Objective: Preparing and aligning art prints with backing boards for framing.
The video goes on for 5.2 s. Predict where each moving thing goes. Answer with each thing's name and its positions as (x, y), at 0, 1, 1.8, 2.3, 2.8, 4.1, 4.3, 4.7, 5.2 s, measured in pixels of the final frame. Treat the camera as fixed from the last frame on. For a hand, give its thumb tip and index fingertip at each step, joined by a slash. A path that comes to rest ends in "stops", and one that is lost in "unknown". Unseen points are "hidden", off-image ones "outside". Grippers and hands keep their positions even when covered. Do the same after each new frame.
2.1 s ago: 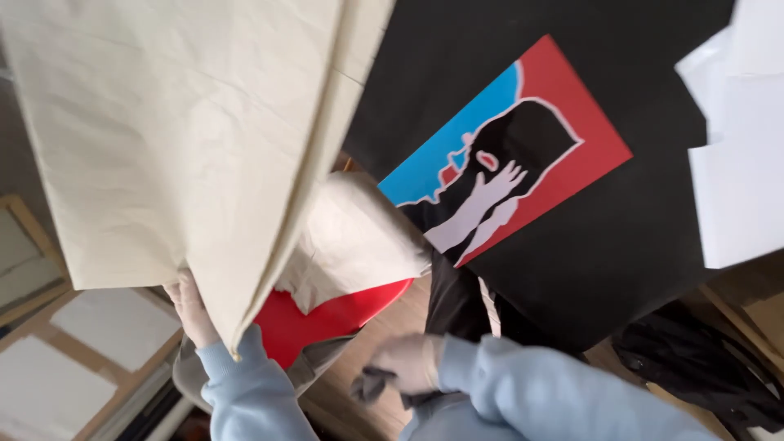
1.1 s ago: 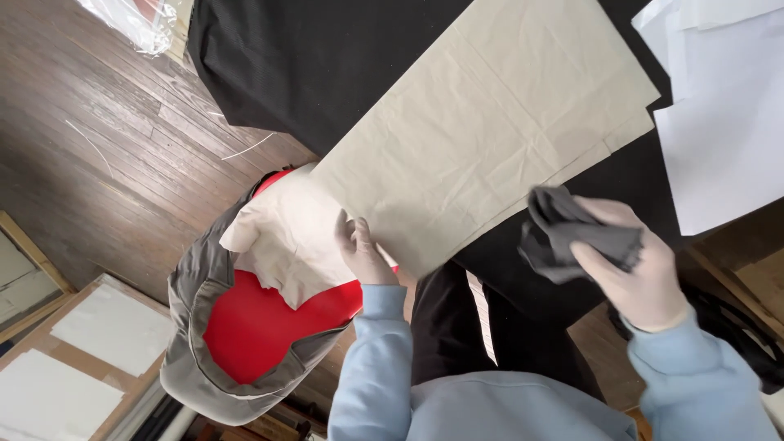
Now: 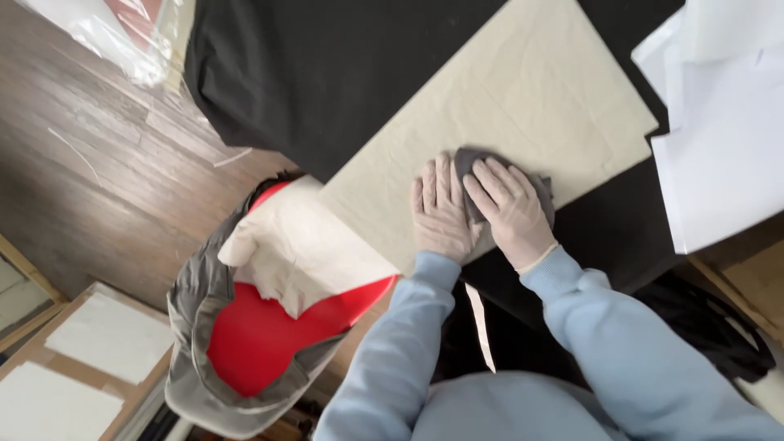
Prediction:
folded cream cloth: (496, 135) (472, 137) (473, 133) (480, 119) (472, 121) (548, 104) stops
dark grey wiping rag: (496, 178) (480, 137) (539, 142) (505, 134) (482, 139) (489, 95) (474, 107) (401, 175) (471, 115)
left hand: (482, 208)/(452, 164) (484, 209)/(454, 164) (381, 233)/(375, 224) (389, 215)/(382, 212) (473, 220)/(460, 183) (573, 89)/(580, 38) (575, 76)/(582, 34) (574, 89)/(591, 27) (569, 101)/(580, 39)
right hand: (493, 190)/(486, 166) (475, 153)/(451, 135) (553, 157)/(546, 134) (516, 159)/(483, 135) (480, 161)/(451, 143) (462, 124)/(442, 83) (437, 132)/(413, 99) (398, 204)/(379, 182) (454, 159)/(451, 120)

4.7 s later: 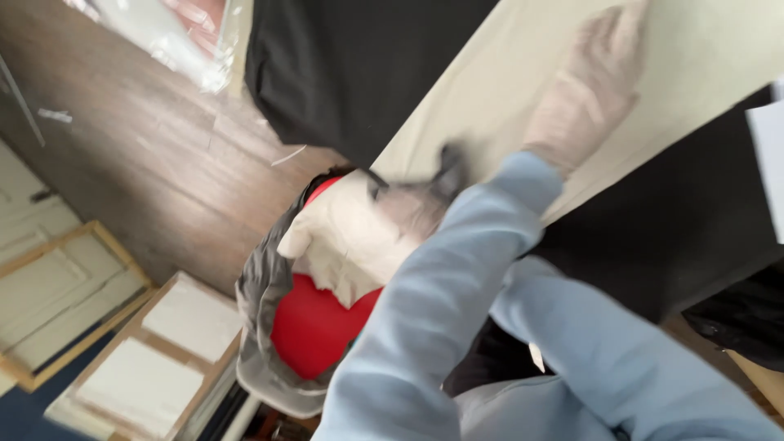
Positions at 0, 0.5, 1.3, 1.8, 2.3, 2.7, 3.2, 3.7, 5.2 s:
dark grey wiping rag: (435, 178) (498, 120) (555, 177) (552, 270) (568, 220) (666, 118) (599, 125) (562, 129) (531, 93)
left hand: (613, 81)/(629, 13) (608, 94)/(617, 26) (595, 121)/(620, 49) (574, 127)/(608, 59) (484, 160)/(487, 120) (512, 184)/(479, 118) (511, 187)/(472, 122) (514, 183)/(471, 119) (691, 89)/(650, 10)
right hand: (434, 207)/(414, 186) (483, 167)/(477, 128) (507, 237)/(481, 220) (519, 303)/(492, 289) (514, 218)/(506, 185) (646, 122)/(643, 75) (548, 131)/(534, 105) (519, 136)/(500, 113) (503, 128)/(487, 97)

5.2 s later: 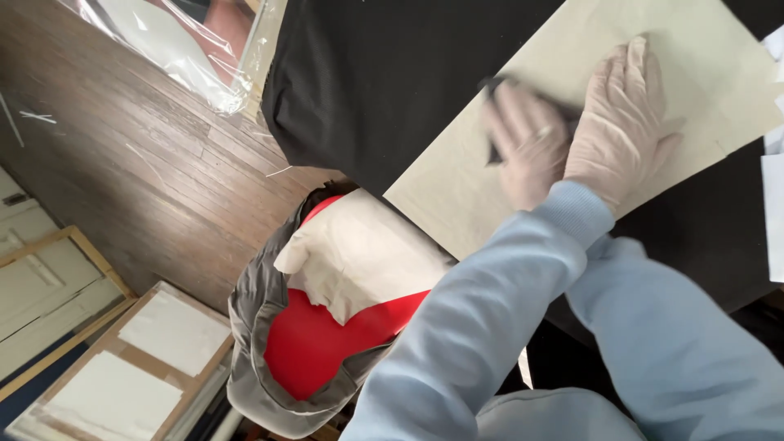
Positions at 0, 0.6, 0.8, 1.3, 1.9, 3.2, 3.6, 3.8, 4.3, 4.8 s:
folded cream cloth: (588, 110) (588, 110) (588, 110) (588, 110) (588, 110) (532, 160) (340, 81) (324, 76) (344, 77) (344, 77)
dark grey wiping rag: (527, 116) (529, 220) (513, 250) (529, 253) (578, 164) (605, 287) (598, 298) (598, 293) (614, 339) (614, 339)
red, blue and black face print: hidden hidden hidden hidden hidden hidden (509, 182) (509, 182) (509, 182) (530, 222)
left hand: (672, 123)/(637, 49) (587, 152)/(603, 97) (593, 158)/(612, 97) (477, 183)/(466, 139) (460, 189)/(442, 146) (441, 168)/(422, 127) (245, 90)/(238, 56) (223, 56)/(215, 22) (423, 190)/(420, 149) (434, 210)/(432, 177)
right hand: (499, 147)/(486, 117) (475, 232)/(473, 216) (462, 276)/(460, 260) (490, 268)/(481, 238) (550, 164)/(543, 147) (603, 299)/(604, 278) (568, 311)/(596, 283) (563, 304)/(590, 278) (527, 292)/(548, 260) (544, 292)/(552, 267)

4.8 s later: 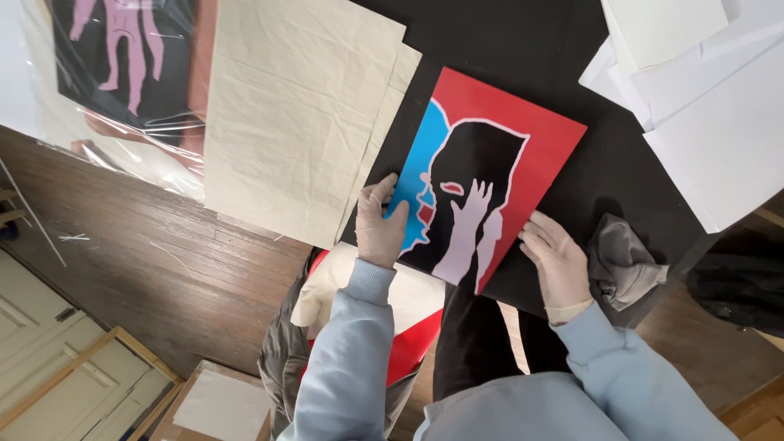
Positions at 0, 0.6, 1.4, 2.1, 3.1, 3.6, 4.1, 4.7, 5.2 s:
red, blue and black face print: (480, 178) (462, 222) (455, 227) (436, 234) (404, 270) (304, 309) (250, 346) outside outside
left hand: (405, 204)/(391, 176) (392, 251)/(382, 231) (388, 266)/(377, 248) (377, 291)/(368, 269) (351, 303)/(361, 263) (214, 347)/(259, 296) (146, 390)/(196, 324) outside/(270, 406) outside
right hand: (529, 237)/(528, 212) (525, 275)/(524, 252) (546, 256)/(539, 233) (551, 235)/(541, 212) (518, 246)/(507, 208) outside/(438, 358) outside/(545, 427) outside outside/(390, 440)

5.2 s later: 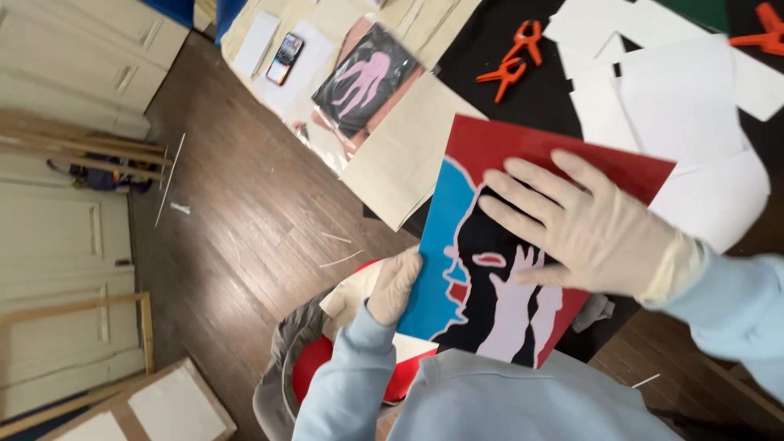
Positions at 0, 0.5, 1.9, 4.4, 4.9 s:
red, blue and black face print: (521, 239) (496, 227) (425, 161) (418, 140) (583, 9)
white paper sheet: hidden hidden (666, 250) outside outside
left hand: (416, 259)/(445, 255) (398, 243)/(425, 243) (388, 133)/(399, 157) (363, 135)/(379, 149) (496, 13)/(508, 24)
right hand: (506, 252)/(507, 182) (679, 208)/(686, 179) (691, 301)/(669, 310) outside outside

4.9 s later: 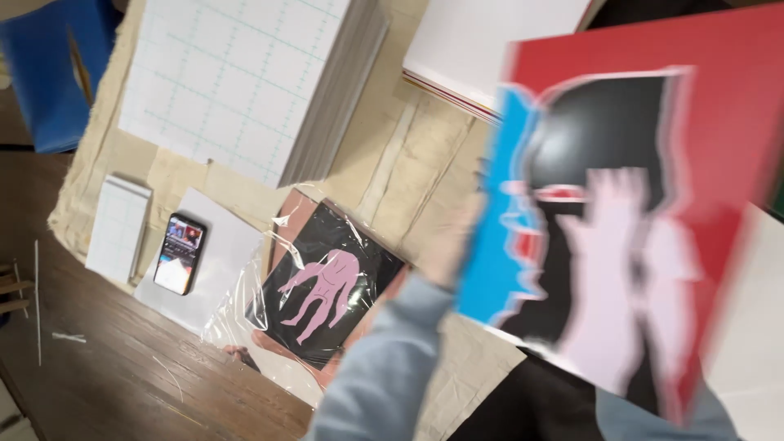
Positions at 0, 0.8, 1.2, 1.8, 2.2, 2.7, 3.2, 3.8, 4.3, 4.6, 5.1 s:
red, blue and black face print: (612, 214) (490, 36) (487, 44) (496, 41) (488, 20) (488, 24) (493, 25) (486, 30) (483, 30) (474, 25) outside
left hand: (468, 202)/(484, 197) outside (421, 8)/(417, 15) outside/(445, 6) (456, 37)/outside (439, 57)/outside (434, 59)/outside (428, 58)/outside (424, 65)/(415, 19) (416, 64)/(397, 24) (202, 91)/(207, 126)
right hand: (580, 111)/(559, 100) outside unknown

